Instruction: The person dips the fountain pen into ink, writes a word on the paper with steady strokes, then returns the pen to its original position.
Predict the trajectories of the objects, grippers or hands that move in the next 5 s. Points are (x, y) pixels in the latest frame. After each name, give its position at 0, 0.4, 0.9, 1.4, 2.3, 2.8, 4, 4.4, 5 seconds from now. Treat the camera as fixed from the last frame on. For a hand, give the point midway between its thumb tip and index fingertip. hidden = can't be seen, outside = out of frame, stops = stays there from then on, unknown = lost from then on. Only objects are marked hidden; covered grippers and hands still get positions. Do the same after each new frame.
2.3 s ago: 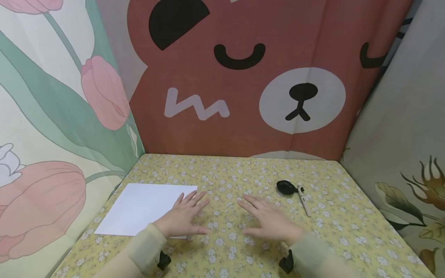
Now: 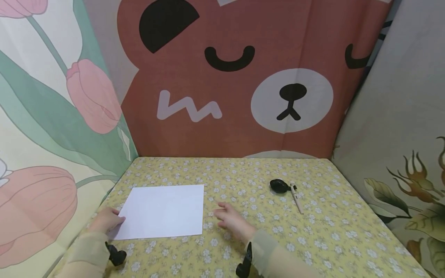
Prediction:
white sheet of paper: (163, 211) (175, 209) (184, 208) (189, 207) (212, 204) (222, 203) (231, 197) stops
left hand: (122, 219) (134, 216) (145, 213) (151, 212) (174, 209) (184, 206) (198, 202) stops
right hand: (217, 208) (223, 207) (228, 206) (235, 204) (255, 204) (264, 203) (271, 206) (271, 206) (266, 212)

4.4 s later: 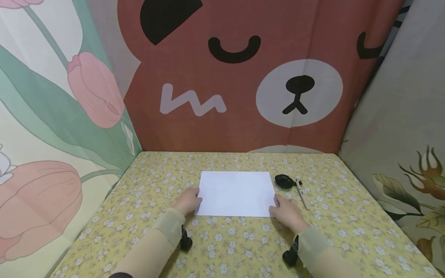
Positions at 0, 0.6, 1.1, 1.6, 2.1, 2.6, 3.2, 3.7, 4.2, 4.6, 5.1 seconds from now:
pale pink fountain pen: (302, 194) (302, 194) (302, 194) (302, 194) (302, 194) (302, 193) (302, 192) (298, 189) (296, 185) (296, 185) (295, 182)
left hand: (202, 196) (203, 196) (208, 204) unknown
right hand: (276, 202) (271, 208) (271, 208) (272, 208) (300, 196) (305, 196) (305, 197) (300, 191) (296, 187) (295, 189) (294, 180)

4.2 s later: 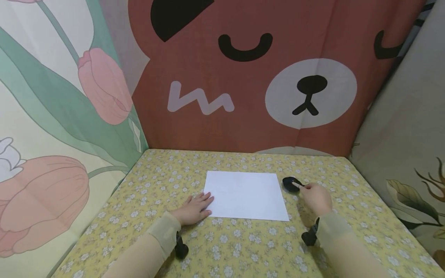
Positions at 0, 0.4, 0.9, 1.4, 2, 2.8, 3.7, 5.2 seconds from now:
pale pink fountain pen: (305, 188) (305, 188) (303, 185) (304, 184) (305, 184) (309, 186) (298, 183) (255, 187)
right hand: (304, 191) (303, 192) (303, 183) (302, 180) (300, 182) (306, 180) (291, 180) (247, 187)

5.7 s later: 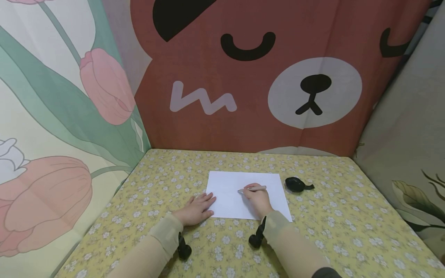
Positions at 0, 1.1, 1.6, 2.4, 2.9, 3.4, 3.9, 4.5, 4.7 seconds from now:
pale pink fountain pen: (252, 189) (256, 190) (260, 190) (265, 190) (267, 190) (267, 189) (259, 187) stops
right hand: (245, 190) (248, 192) (253, 192) (259, 192) (260, 192) (258, 189) (251, 187) stops

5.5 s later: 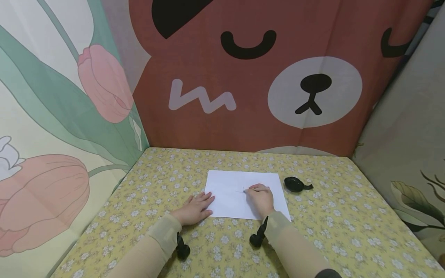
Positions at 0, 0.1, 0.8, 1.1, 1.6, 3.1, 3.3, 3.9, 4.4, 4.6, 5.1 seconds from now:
right hand: (248, 191) (248, 191) (249, 195) (249, 197) (248, 200) (246, 200) (247, 198) (251, 194) stops

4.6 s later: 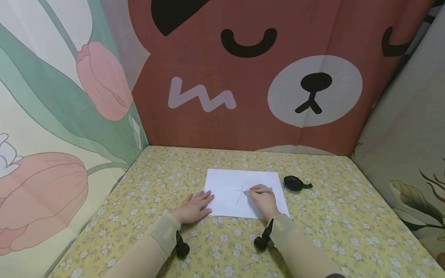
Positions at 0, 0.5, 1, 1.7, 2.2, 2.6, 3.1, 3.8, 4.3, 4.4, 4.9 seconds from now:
pale pink fountain pen: (258, 191) (258, 191) (258, 192) (260, 194) (262, 194) (262, 195) (264, 197) stops
right hand: (250, 191) (250, 192) (251, 193) (253, 196) (254, 197) (255, 198) (257, 200) stops

